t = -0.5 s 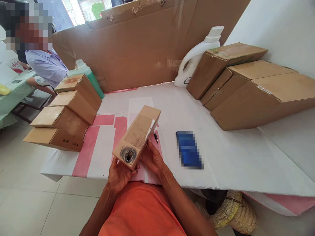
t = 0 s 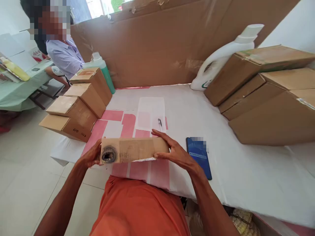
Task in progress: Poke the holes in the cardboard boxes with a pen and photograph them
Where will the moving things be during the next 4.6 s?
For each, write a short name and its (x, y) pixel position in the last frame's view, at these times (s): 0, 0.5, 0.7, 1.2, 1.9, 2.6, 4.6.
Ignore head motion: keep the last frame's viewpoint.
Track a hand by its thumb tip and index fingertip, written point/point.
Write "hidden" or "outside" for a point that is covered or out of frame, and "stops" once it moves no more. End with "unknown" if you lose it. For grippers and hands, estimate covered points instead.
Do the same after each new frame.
long cardboard box with white label: (134, 150) (135, 144) (150, 158) (140, 168) (142, 179) (141, 174) (140, 170)
black and clear pen: (160, 124) (160, 124) (160, 124) (160, 124) (160, 124) (166, 129) hidden
right hand: (153, 153)/(154, 129) (134, 165)/(142, 146) (157, 140)/(156, 129) (144, 139)/(143, 133) (152, 135)/(152, 128) (163, 128)/(166, 132) unknown

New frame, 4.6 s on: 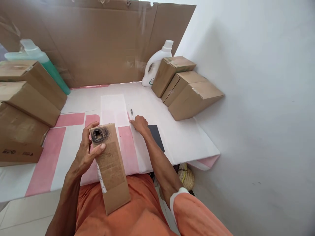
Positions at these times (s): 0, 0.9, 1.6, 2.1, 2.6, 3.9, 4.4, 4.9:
long cardboard box with white label: (110, 167) (108, 172) (98, 200) (99, 205) (100, 209) (97, 165) (47, 161) outside
smartphone: (156, 137) (155, 148) (109, 149) (101, 159) (106, 162) (155, 137) stops

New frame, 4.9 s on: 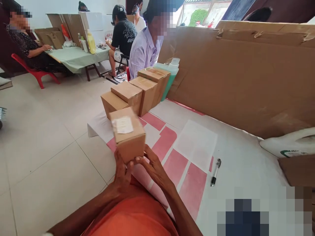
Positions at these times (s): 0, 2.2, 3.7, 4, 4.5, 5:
long cardboard box with white label: (128, 134) hidden (118, 116) stops
squat cardboard box with corner hole: hidden hidden (239, 175) (228, 169) (258, 185) (261, 188)
left hand: (127, 160)/(127, 151) outside (188, 199)/(204, 177) (174, 180)/(174, 154) (171, 170)/(163, 139) (164, 137)/(166, 132)
right hand: (136, 154)/(133, 140) outside (208, 178)/(193, 173) (216, 174)/(195, 163) (236, 186)/(211, 192) (224, 170)/(203, 182)

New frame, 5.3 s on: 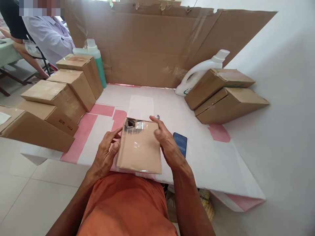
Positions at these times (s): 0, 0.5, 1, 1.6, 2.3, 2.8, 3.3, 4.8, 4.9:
squat cardboard box with corner hole: (140, 146) (138, 145) (141, 151) (137, 148) (142, 146) (144, 147) (146, 149) (145, 147) (144, 147)
black and clear pen: (158, 118) (158, 118) (158, 118) (158, 118) (243, 135) (195, 154) (183, 153) (230, 139) (229, 121)
left hand: (117, 140)/(123, 127) (126, 138)/(120, 115) (132, 137)/(130, 121) (124, 130)/(127, 119) (129, 129)/(128, 119) unknown
right hand: (153, 128)/(148, 118) (139, 130)/(144, 120) (139, 137)/(147, 132) (174, 126)/(176, 131) (195, 123)/(195, 129) (158, 138)/(151, 137) (148, 139)/(149, 142) (197, 116)/(194, 125) (197, 106)/(192, 118)

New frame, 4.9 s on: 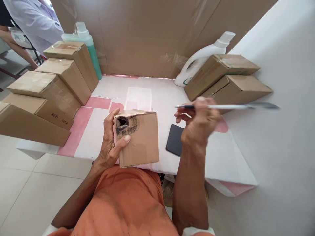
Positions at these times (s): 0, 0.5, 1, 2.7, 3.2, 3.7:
squat cardboard box with corner hole: (138, 139) (140, 136) (145, 142) hidden hidden (134, 140)
black and clear pen: (225, 106) (157, 113) stops
smartphone: (175, 140) (175, 140) (180, 138) (120, 150) (126, 150) (175, 143)
right hand: (193, 95)/(188, 107) (154, 119)/(156, 123) (167, 136)/(182, 139) (156, 140)/(119, 147) (148, 139)/(123, 147) (194, 139)/(156, 141)

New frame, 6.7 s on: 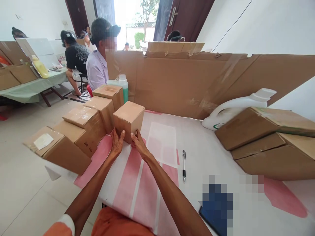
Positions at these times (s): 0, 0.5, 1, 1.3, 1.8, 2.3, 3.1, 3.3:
squat cardboard box with corner hole: (129, 121) (127, 108) (130, 109) stops
cardboard box with loose flap: (278, 157) (278, 157) (278, 157) (278, 157) (293, 157) (269, 158) (150, 152) (152, 153)
left hand: (123, 130)/(117, 126) (129, 122)/(126, 120) (150, 137)/(143, 130) (221, 147)/(207, 134) (283, 147)/(266, 142) (252, 149)/(240, 147) (118, 156)/(126, 150) (132, 157)/(136, 152)
right hand: (131, 130)/(135, 125) (131, 112)/(131, 114) (195, 165)/(192, 161) outside unknown

